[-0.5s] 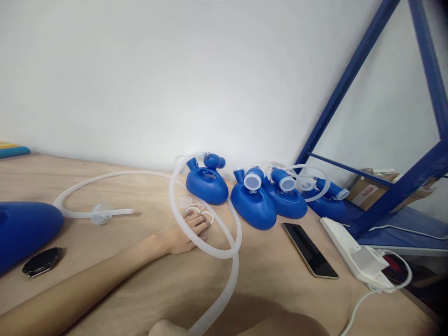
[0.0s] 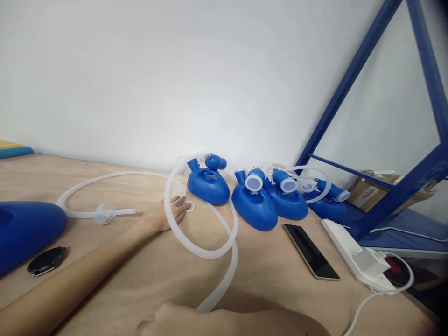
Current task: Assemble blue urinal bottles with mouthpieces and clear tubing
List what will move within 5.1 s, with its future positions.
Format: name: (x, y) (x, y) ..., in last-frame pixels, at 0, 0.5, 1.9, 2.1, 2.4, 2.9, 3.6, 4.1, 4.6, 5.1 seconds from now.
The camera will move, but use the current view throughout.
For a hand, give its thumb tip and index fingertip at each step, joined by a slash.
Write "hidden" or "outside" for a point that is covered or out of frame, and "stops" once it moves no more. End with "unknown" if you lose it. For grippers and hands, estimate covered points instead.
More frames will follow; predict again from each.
clear corrugated tube with cap: hidden (177, 187) (179, 195) (178, 199) (174, 209) stops
blue urinal bottle: (208, 187) (208, 187) (208, 187) (203, 190) (203, 189) (211, 203) (219, 228) stops
blue mouthpiece with handle: (216, 162) (216, 162) (216, 162) (210, 165) (211, 164) (217, 175) (229, 191) stops
clear corrugated tube with cap: (209, 255) (209, 255) (209, 255) (193, 259) (193, 258) (197, 281) outside (218, 335) outside outside
white plastic ring: (188, 206) (170, 196) stops
white plastic ring: (180, 210) (162, 205) stops
translucent round lid: (175, 200) (153, 192) stops
left hand: (183, 210)/(190, 206) (149, 181)/(142, 192) (116, 171)/(92, 165) unknown

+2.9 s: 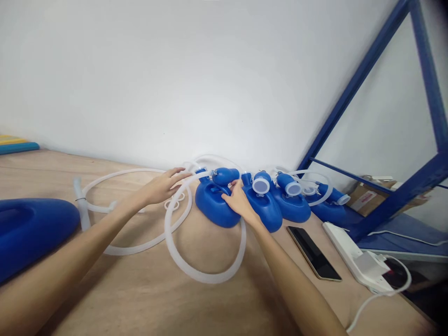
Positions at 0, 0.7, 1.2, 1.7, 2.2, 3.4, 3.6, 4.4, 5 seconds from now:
blue urinal bottle: (217, 203) (226, 228) (226, 231) (226, 231) (227, 232) (235, 232) stops
blue mouthpiece with handle: (225, 176) (237, 193) (237, 195) (237, 195) (237, 195) (246, 198) stops
clear corrugated tube with cap: (212, 278) (237, 331) (239, 328) (241, 330) (247, 331) (301, 324) stops
white plastic ring: hidden hidden hidden hidden hidden (205, 191) (205, 191) (209, 192) (176, 189)
left hand: (182, 185)/(190, 175) (212, 193)/(213, 194) (218, 188)/(216, 176) (208, 183)/(202, 186) (208, 181)/(200, 189) (200, 173)/(198, 165) (208, 184)/(206, 183) (219, 186)/(206, 193) (192, 182)/(177, 187)
right hand: (223, 193)/(229, 180) (233, 213)/(252, 185) (233, 214)/(255, 187) unknown

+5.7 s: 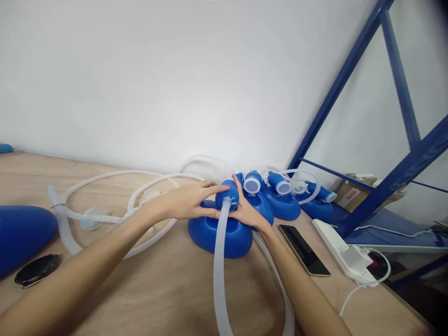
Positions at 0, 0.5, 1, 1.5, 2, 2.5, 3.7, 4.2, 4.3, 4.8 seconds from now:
blue mouthpiece with handle: (227, 194) (230, 193) (232, 189) (254, 172) (256, 173) (252, 165) (246, 170) (241, 167) (239, 166) (242, 169)
clear corrugated tube with cap: (289, 315) (286, 311) (285, 311) (275, 306) (303, 291) (291, 294) (292, 305) (295, 314) (295, 314) (293, 310)
white plastic ring: (159, 198) (151, 205) stops
translucent lid with strap: hidden hidden hidden (275, 158) (278, 152) (268, 140) (257, 149) (257, 148) (256, 146) (260, 146)
white mouthpiece rim ring: hidden hidden hidden (273, 159) (275, 155) (266, 143) (256, 151) (255, 150) (254, 149) (258, 149)
left hand: (221, 212)/(228, 191) (216, 200)/(227, 203) (218, 198)/(226, 199) (224, 184)/(224, 183) (221, 185)/(207, 196) (222, 178)/(207, 195) (221, 189)/(210, 200) (227, 180)/(224, 184) (231, 181)/(227, 182) (237, 187)/(213, 198)
right hand: (219, 214)/(237, 173) (240, 187)/(235, 175) (234, 189)/(227, 184) (247, 175)/(266, 162) (242, 182)/(268, 157) (247, 169)/(260, 151) (242, 168)/(256, 156) (232, 173)/(254, 150) (232, 171)/(254, 149) (234, 176)/(261, 151)

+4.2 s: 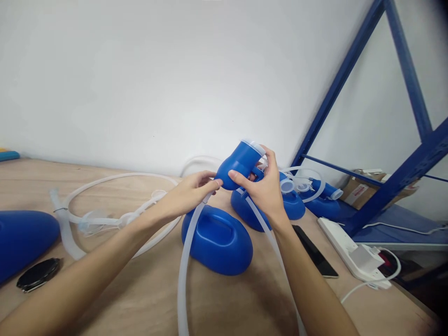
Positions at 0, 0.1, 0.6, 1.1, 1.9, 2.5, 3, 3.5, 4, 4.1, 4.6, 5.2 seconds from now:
blue mouthpiece with handle: (239, 165) (237, 164) (240, 167) (230, 174) (232, 188) (230, 190) (230, 189) (231, 189) (221, 180) (216, 174) (209, 169) (197, 159)
clear corrugated tube with cap: (300, 322) (299, 323) (297, 318) (301, 320) (300, 324) (298, 325) (299, 323) (298, 321) (302, 310) (302, 310) (303, 321) (299, 318)
translucent lid with strap: (255, 145) (254, 143) (258, 143) (244, 152) hidden hidden hidden hidden (251, 169) (258, 171) (240, 170) (230, 175)
white mouthpiece rim ring: (253, 147) (252, 146) (256, 146) (243, 156) hidden hidden hidden hidden (241, 169) (238, 162) (231, 157) (223, 144)
left hand: (225, 179)/(223, 184) (229, 180)/(226, 181) (235, 186)/(211, 199) (229, 199)/(224, 173) (233, 209)/(230, 174) (233, 208)/(229, 177) (233, 208)/(228, 177) (232, 207)/(228, 176) (221, 199)/(220, 167) (218, 194)/(215, 162) (210, 188)/(210, 160) (194, 182)/(199, 154)
right hand: (230, 172)/(252, 148) (229, 170)/(253, 146) (232, 175)/(260, 148) (228, 183)/(246, 155) (251, 162)/(242, 162) (248, 162)/(238, 156) (249, 161)/(235, 164) (253, 160)/(237, 164) (260, 158)/(252, 151) (254, 164)/(245, 158) (229, 180)/(228, 174) (226, 182)/(221, 185)

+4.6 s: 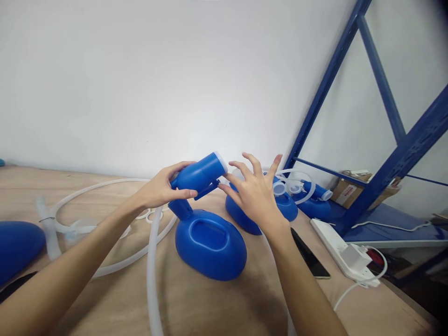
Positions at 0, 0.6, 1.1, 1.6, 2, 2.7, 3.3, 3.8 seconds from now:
blue mouthpiece with handle: (200, 174) (188, 165) (134, 121) (169, 161) (180, 188) (205, 185) (214, 195) (212, 199)
clear corrugated tube with cap: (290, 322) (286, 319) (257, 317) (247, 306) (262, 306) (278, 312) stops
translucent lid with strap: (232, 175) (222, 179) (177, 175) (158, 219) stops
white mouthpiece rim ring: (221, 161) (213, 150) (151, 97) (195, 151) (210, 183) (226, 188) hidden hidden
left hand: (201, 192)/(202, 165) (185, 187)/(190, 159) (143, 143)/(137, 132) (166, 179)/(173, 156) (169, 205)/(187, 179) (211, 195)/(202, 183) (219, 208)/(213, 193) (201, 198)/(194, 190)
right hand: (221, 184)/(219, 179) (218, 187)/(213, 189) (176, 174)/(174, 174) (194, 163)/(198, 159) (206, 195)/(212, 186) (215, 197)/(216, 202) (213, 236)/(228, 226) (213, 227)/(230, 222)

